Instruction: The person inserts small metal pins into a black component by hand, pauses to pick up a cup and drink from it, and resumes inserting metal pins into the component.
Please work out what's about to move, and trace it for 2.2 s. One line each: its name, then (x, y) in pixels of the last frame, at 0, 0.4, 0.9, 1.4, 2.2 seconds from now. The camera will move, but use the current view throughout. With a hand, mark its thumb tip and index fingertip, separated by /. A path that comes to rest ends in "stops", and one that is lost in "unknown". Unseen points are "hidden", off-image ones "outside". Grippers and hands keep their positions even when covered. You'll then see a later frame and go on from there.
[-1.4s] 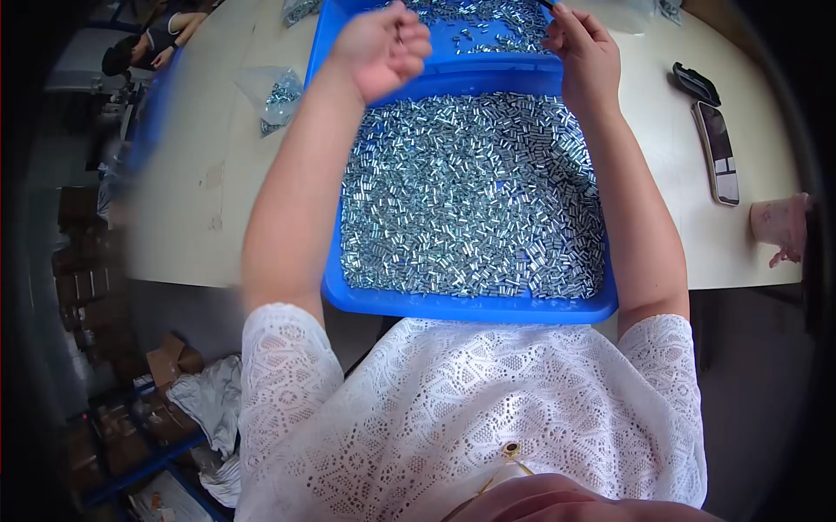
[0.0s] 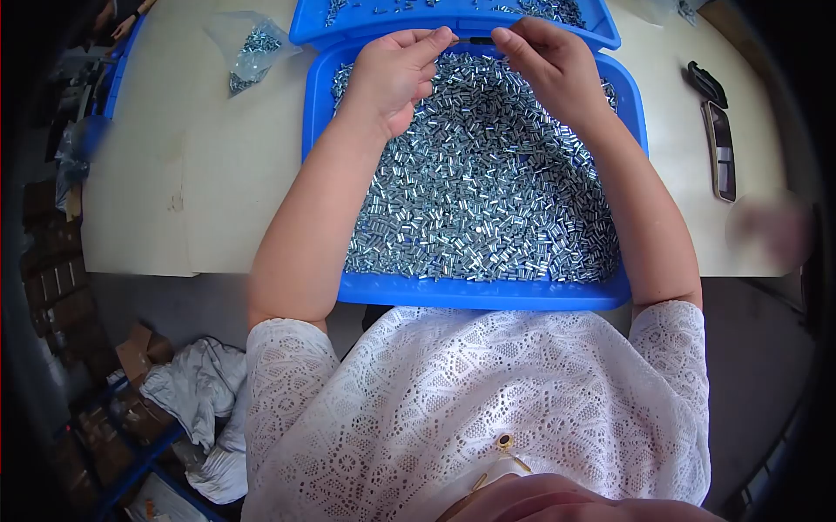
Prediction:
thin black rod-shaped component: (485, 40) (482, 37) (489, 48) (497, 25) (482, 38)
left hand: (445, 30)/(454, 42) (452, 36)/(456, 50) (464, 49)/(458, 44) (436, 25)/(457, 40) (456, 44)/(455, 40)
right hand: (496, 43)/(502, 48) (498, 36)/(493, 34) (487, 56)/(486, 42) (515, 26)/(513, 17) (501, 26)/(498, 42)

